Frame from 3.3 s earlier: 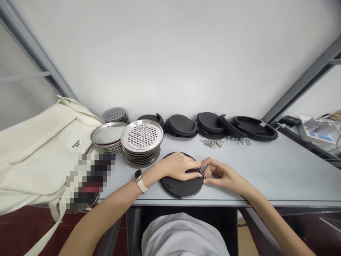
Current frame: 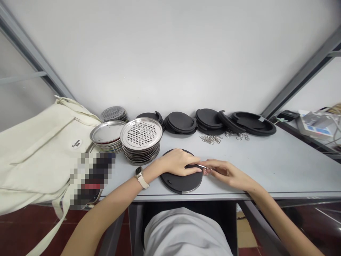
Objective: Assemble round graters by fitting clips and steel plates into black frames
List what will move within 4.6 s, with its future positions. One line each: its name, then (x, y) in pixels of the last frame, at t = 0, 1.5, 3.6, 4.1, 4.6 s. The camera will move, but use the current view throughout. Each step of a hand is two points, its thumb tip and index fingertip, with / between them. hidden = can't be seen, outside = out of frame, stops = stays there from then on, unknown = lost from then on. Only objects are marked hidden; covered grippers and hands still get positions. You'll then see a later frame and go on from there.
right hand: (207, 171)/(197, 166) (204, 167)/(198, 161) stops

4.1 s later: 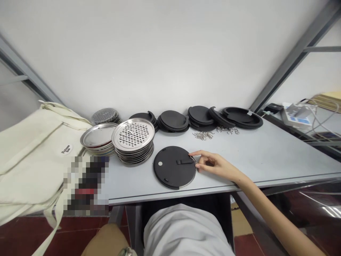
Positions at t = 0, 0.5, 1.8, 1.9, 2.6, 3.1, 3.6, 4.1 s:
right hand: (197, 166)/(189, 156) (197, 166)/(190, 156) (194, 160)/(189, 154) (195, 159)/(189, 152) (196, 159)/(189, 151) (196, 162)/(190, 153) stops

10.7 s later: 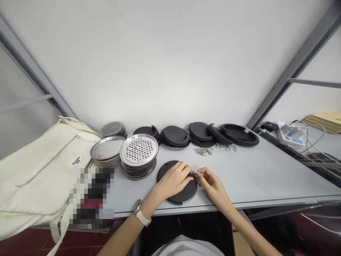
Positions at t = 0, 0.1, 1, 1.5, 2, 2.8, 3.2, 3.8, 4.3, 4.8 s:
left hand: (192, 178)/(193, 176) (193, 178)/(192, 176) (194, 179)/(197, 168) (194, 180)/(201, 171) (193, 179)/(201, 171) (192, 178)/(195, 173) (192, 178)/(199, 173) (192, 177)/(198, 173) (191, 177)/(196, 171) (191, 178)/(197, 170)
right hand: (198, 173)/(196, 176) (198, 173)/(196, 175) (198, 174)/(195, 166) (199, 171)/(196, 171) (199, 172)/(198, 177) (195, 173)/(196, 182) (196, 173)/(193, 180) (196, 173)/(195, 182) stops

